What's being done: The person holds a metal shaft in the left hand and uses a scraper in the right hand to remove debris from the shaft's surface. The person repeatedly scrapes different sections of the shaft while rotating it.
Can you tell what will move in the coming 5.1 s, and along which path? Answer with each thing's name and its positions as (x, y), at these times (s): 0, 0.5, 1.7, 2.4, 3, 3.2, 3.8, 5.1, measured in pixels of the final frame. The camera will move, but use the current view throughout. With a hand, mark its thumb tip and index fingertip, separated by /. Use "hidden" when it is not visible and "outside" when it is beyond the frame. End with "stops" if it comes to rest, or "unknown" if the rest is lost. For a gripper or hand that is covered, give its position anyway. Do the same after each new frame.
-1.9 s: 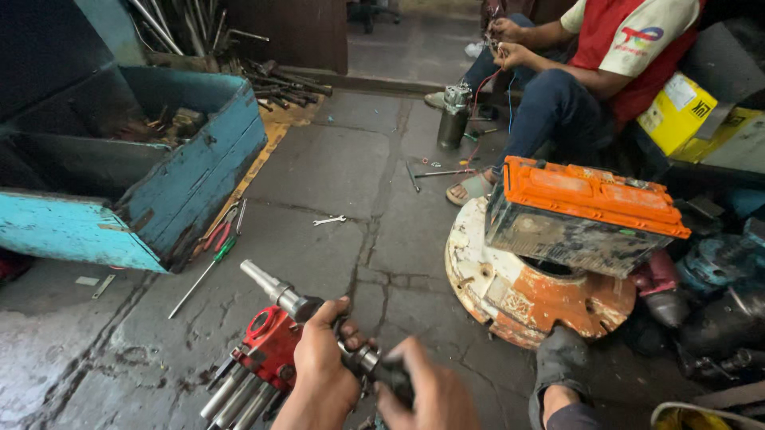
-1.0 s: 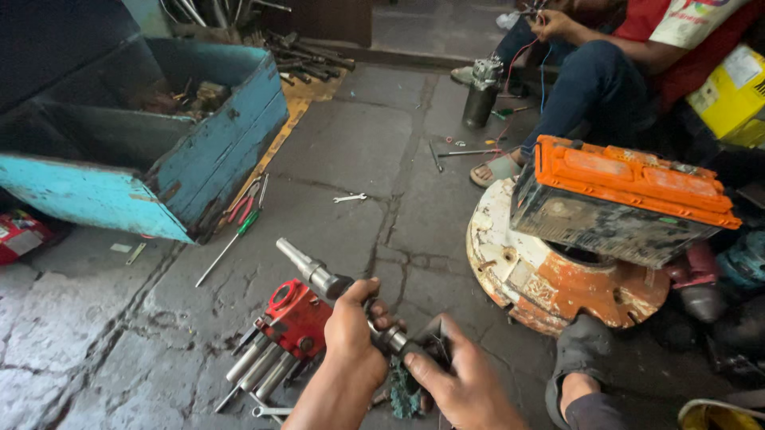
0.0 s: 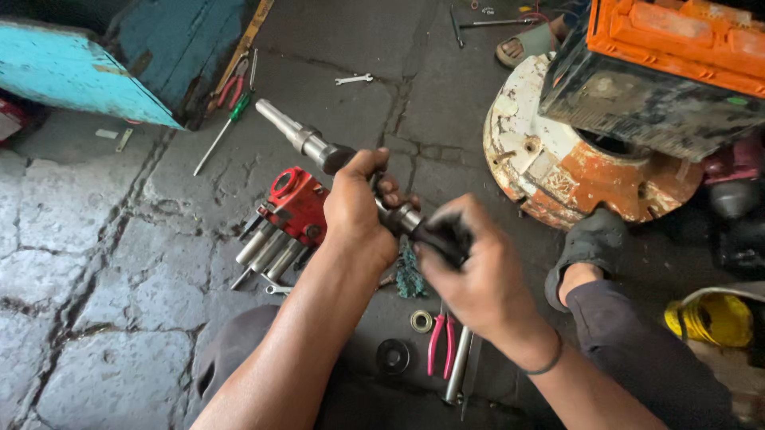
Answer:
steel crankshaft: (353, 177) (355, 170) (368, 175) (348, 170) (346, 173) (340, 177) (343, 179) (331, 137)
dark piece of sandpaper: (445, 240) (450, 222) (454, 226) (435, 233) (429, 242) (430, 239) (456, 228) (452, 251)
left hand: (380, 150)/(379, 162) (383, 146)/(383, 157) (382, 150)/(385, 161) (376, 150)/(374, 162) (372, 151)/(371, 162) (371, 153)/(371, 163) (370, 146)/(367, 159) (351, 127)/(367, 143)
right hand: (423, 244)/(441, 233) (423, 234)/(440, 220) (439, 225)/(454, 216) (421, 239)/(436, 223) (414, 230)/(426, 219) (408, 237)/(421, 228) (431, 218)/(426, 224) (447, 238)/(432, 245)

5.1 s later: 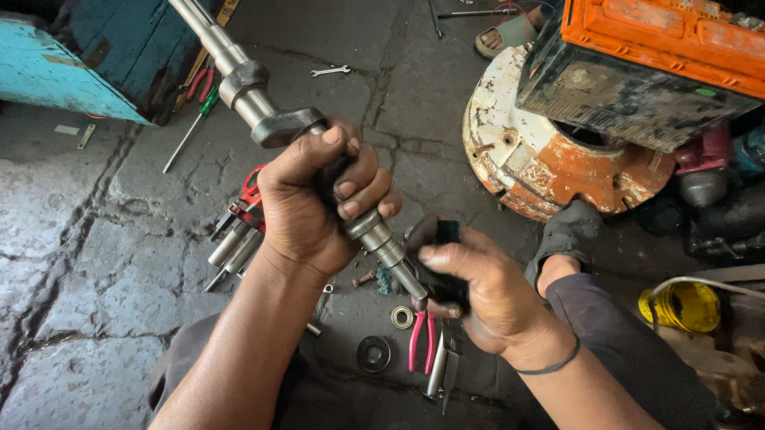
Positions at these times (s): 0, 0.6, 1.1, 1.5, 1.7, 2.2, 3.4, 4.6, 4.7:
steel crankshaft: (306, 143) (292, 165) (362, 190) (370, 198) (363, 196) (297, 173) (241, 157) stops
black scraper blade: hidden hidden hidden hidden (501, 196) (467, 248) (440, 263) (448, 261) (450, 263)
dark piece of sandpaper: (436, 260) (460, 237) (472, 192) (434, 205) (418, 202) (358, 171) (314, 152) (329, 154) (327, 153)
left hand: (327, 133)/(346, 149) (327, 129)/(332, 169) (397, 168)/(426, 168) (400, 171)/(410, 180) (389, 168)/(394, 185) (324, 142)/(330, 157) (272, 122)/(281, 129) (292, 125)/(303, 136) (288, 124)/(298, 136)
right hand: (431, 248)/(416, 254) (437, 232)/(439, 233) (453, 183)/(455, 183) (443, 179)/(437, 186) (479, 183)/(470, 184) (457, 254)/(447, 210) (442, 276)/(445, 255) (440, 262)/(443, 249) (441, 264)/(444, 250)

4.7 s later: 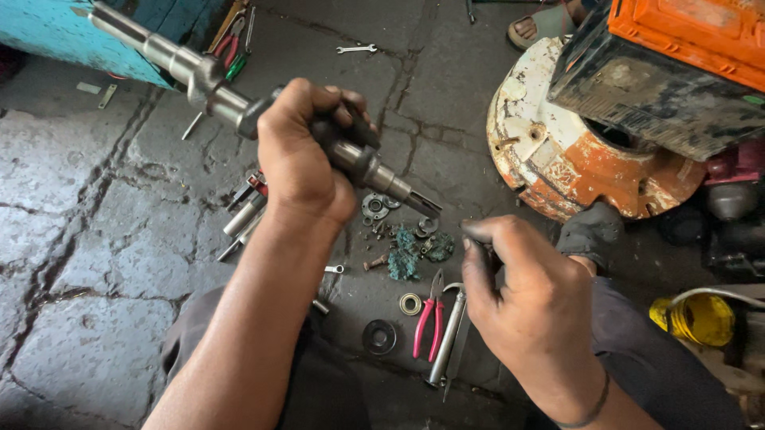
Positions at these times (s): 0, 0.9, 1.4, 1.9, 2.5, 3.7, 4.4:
steel crankshaft: (275, 122) (278, 129) (306, 133) (312, 130) (304, 127) (286, 126) (288, 129)
black scraper blade: (480, 247) (473, 227) (462, 236) (470, 248) (453, 246) stops
dark piece of sandpaper: (360, 125) (360, 128) (379, 142) (381, 146) (373, 142) (355, 137) (356, 138)
left hand: (323, 92)/(332, 106) (322, 95)/(329, 107) (350, 103)/(352, 120) (354, 104)/(361, 115) (342, 102)/(348, 114) (320, 93)/(326, 113) (322, 96)/(331, 109)
right hand: (470, 247)/(476, 233) (477, 241)/(484, 228) (469, 249)/(463, 230) (488, 257)/(478, 240) (470, 256)/(464, 238) (461, 255)/(456, 240) (456, 254)/(452, 237)

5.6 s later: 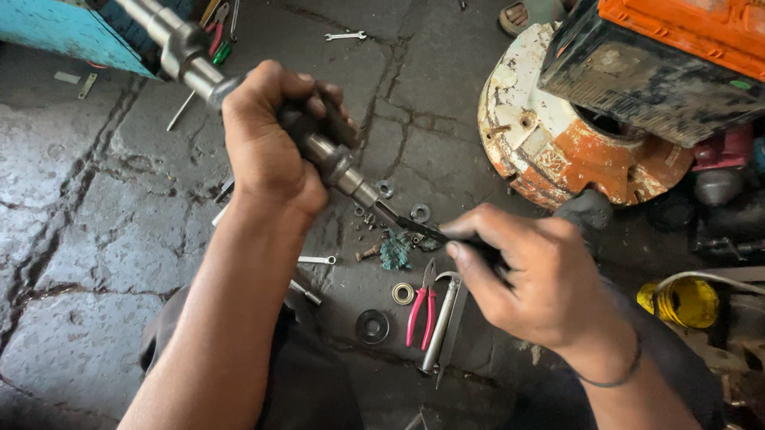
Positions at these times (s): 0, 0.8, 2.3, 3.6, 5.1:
steel crankshaft: (257, 105) (271, 117) (245, 112) (267, 118) (252, 119)
black scraper blade: (440, 236) (444, 237) (448, 228) (461, 245) (446, 230)

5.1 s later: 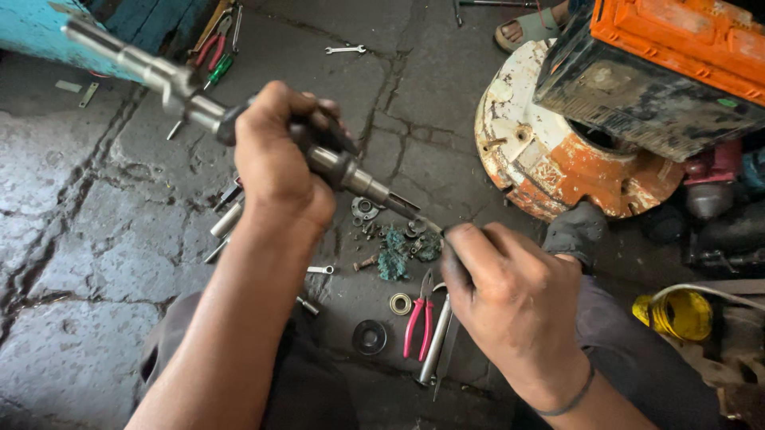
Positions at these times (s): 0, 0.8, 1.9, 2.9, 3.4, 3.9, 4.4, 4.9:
steel crankshaft: (253, 129) (257, 129) (265, 134) (264, 128) (283, 130) (285, 125) (280, 131) (286, 127)
black scraper blade: (445, 239) (477, 227) (452, 243) (437, 239) (433, 239) (431, 244) (439, 248) (432, 246)
dark piece of sandpaper: (336, 134) (331, 129) (335, 131) (349, 133) (356, 140) (359, 144) (350, 139) (358, 148)
left hand: (302, 95)/(306, 107) (286, 88)/(292, 106) (290, 89)/(295, 108) (313, 96)/(317, 109) (323, 99)/(330, 118) (327, 100)/(334, 118) (315, 99)/(323, 112) (324, 101)/(329, 113)
right hand: (446, 246)/(457, 244) (479, 243)/(496, 244) (456, 254)/(466, 241) (443, 249)/(450, 238) (448, 258)/(445, 231) (452, 258)/(444, 234) (458, 265)/(450, 242) (453, 259)/(443, 235)

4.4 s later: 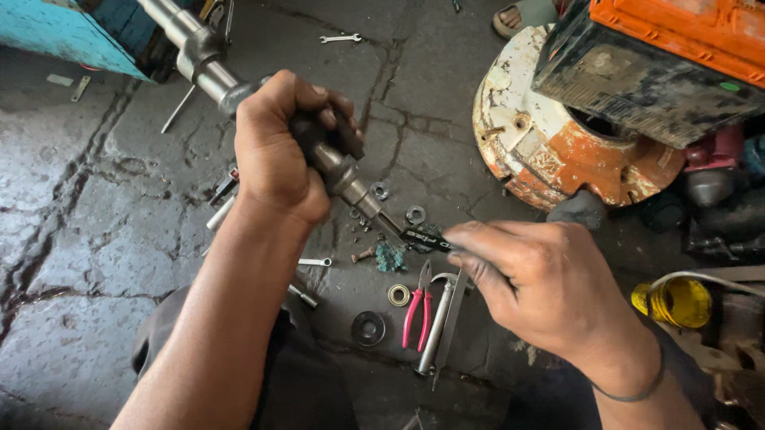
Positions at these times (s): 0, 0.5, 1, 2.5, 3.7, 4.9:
steel crankshaft: (275, 124) (281, 121) (268, 120) (267, 119) (276, 120) (354, 103)
black scraper blade: (438, 244) (431, 242) (440, 255) (470, 240) (486, 241) (469, 261)
dark piece of sandpaper: (347, 133) (355, 142) (344, 136) (342, 133) (349, 135) (420, 126)
left hand: (311, 92)/(319, 105) (320, 94)/(326, 106) (309, 92)/(316, 105) (297, 90)/(302, 109) (306, 90)/(312, 113) (411, 117)/(424, 142)
right hand: (456, 261)/(448, 238) (452, 255)/(441, 231) (456, 266)/(450, 245) (472, 254)/(451, 224) (449, 236)/(452, 206) (456, 231)/(410, 247)

